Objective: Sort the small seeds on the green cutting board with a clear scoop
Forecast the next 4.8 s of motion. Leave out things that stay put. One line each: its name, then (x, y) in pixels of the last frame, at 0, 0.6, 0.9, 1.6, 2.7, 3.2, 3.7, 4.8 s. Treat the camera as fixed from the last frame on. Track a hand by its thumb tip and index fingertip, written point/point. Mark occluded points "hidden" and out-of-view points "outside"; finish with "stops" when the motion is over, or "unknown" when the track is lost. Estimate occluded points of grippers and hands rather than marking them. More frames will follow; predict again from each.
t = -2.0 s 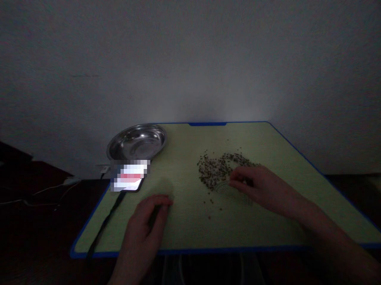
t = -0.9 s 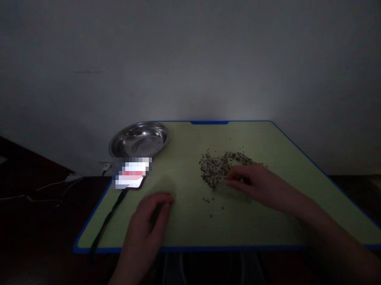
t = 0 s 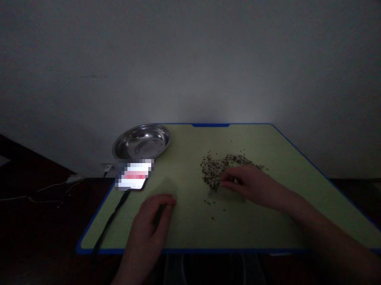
clear plastic semicircular scoop: (227, 192) (218, 212) (222, 235) (262, 192) (261, 147) (232, 142) (195, 151) (177, 147)
right hand: (224, 184)/(225, 189) (214, 201)/(215, 206) (218, 225)/(219, 231) (260, 183)/(258, 183) (262, 144)/(262, 148) (231, 141)/(232, 139) (198, 148)/(197, 145) (174, 146)/(173, 141)

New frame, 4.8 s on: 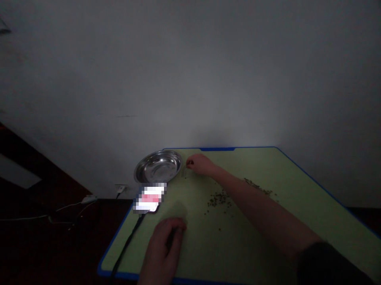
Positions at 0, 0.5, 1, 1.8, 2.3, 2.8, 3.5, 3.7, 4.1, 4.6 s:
clear plastic semicircular scoop: (188, 169) (199, 205) (228, 209) (276, 215) (288, 229) (286, 227) (269, 227) (266, 238) (255, 236) (238, 228)
pile of small mixed seeds: (227, 196) (241, 187) (233, 210) (246, 193) stops
right hand: (185, 169)/(185, 164) (196, 199)/(194, 200) (226, 198)/(224, 200) (272, 204)/(270, 209) (292, 219)/(289, 225) (286, 218)/(285, 224) (266, 215)/(263, 219) (261, 220)/(259, 226) (250, 220)/(248, 225) (233, 216)/(233, 220)

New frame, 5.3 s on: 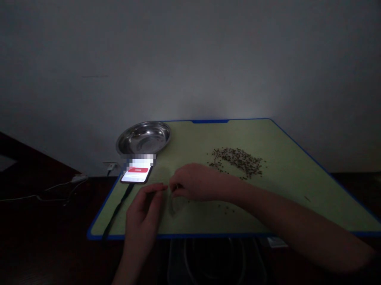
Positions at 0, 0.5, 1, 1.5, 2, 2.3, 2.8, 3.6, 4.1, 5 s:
clear plastic semicircular scoop: (176, 201) (204, 210) (234, 193) (222, 210) (223, 223) (240, 200) (232, 217) (254, 191) (226, 188) (236, 174)
pile of small mixed seeds: (237, 161) (237, 161) (237, 161) (237, 161) (237, 161) (237, 161) (237, 161) (237, 161) (237, 161) (228, 155)
left hand: (161, 193)/(163, 189) (163, 193)/(165, 190) (166, 192)/(166, 189) (167, 192)/(167, 191) (166, 192)/(166, 191) (169, 194)/(170, 192) stops
right hand: (175, 194)/(173, 194) (201, 203)/(199, 202) (231, 186)/(230, 190) (217, 202)/(217, 204) (218, 212)/(217, 216) (235, 192)/(236, 197) (228, 210)/(229, 215) (252, 180)/(254, 187) (225, 179)/(225, 183) (234, 167)/(238, 172)

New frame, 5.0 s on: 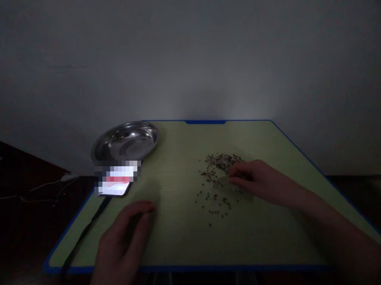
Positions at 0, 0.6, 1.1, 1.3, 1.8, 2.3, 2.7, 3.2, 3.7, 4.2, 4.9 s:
clear plastic semicircular scoop: (232, 189) (245, 204) (237, 195) (235, 202) (230, 202) (227, 213) (227, 224) (224, 256) (226, 205) (204, 203) (208, 250)
right hand: (229, 180)/(234, 186) (239, 196)/(245, 200) (233, 188)/(240, 194) (232, 194)/(238, 199) (225, 191)/(229, 195) (223, 204)/(228, 209) (223, 214)/(228, 219) (219, 243)/(223, 247) (221, 192)/(228, 197) (200, 194)/(205, 196) (202, 238)/(209, 241)

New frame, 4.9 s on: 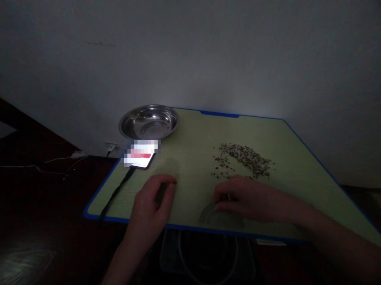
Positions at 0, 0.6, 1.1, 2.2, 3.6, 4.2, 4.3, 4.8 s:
clear plastic semicircular scoop: (221, 216) (263, 153) (279, 147) (260, 163) (264, 188) (264, 195) (260, 194) (260, 186)
left hand: (172, 185)/(176, 182) (171, 185)/(173, 181) (173, 188)/(173, 173) (178, 190)/(176, 173) (180, 186)/(176, 174) stops
right hand: (217, 206)/(221, 210) (262, 144)/(262, 149) (278, 142)/(277, 146) (256, 160)/(257, 164) (262, 181)/(260, 184) (260, 189)/(256, 192) (255, 186)/(251, 191) (255, 180)/(252, 184)

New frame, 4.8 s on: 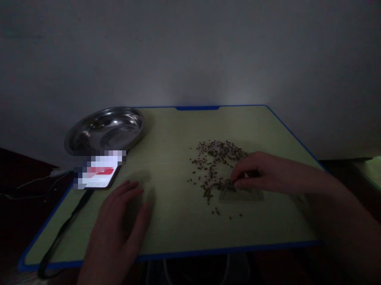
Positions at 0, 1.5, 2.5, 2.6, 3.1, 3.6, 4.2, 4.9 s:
clear plastic semicircular scoop: (241, 191) (233, 207) (224, 202) (221, 199) (216, 197) (214, 193) (216, 188) (209, 176)
right hand: (235, 185)/(233, 189) (228, 195)/(231, 202) (218, 190)/(221, 196) (218, 186)/(221, 192) (213, 184)/(219, 192) (212, 180)/(217, 187) (214, 174)/(218, 182) (204, 168)/(208, 172)

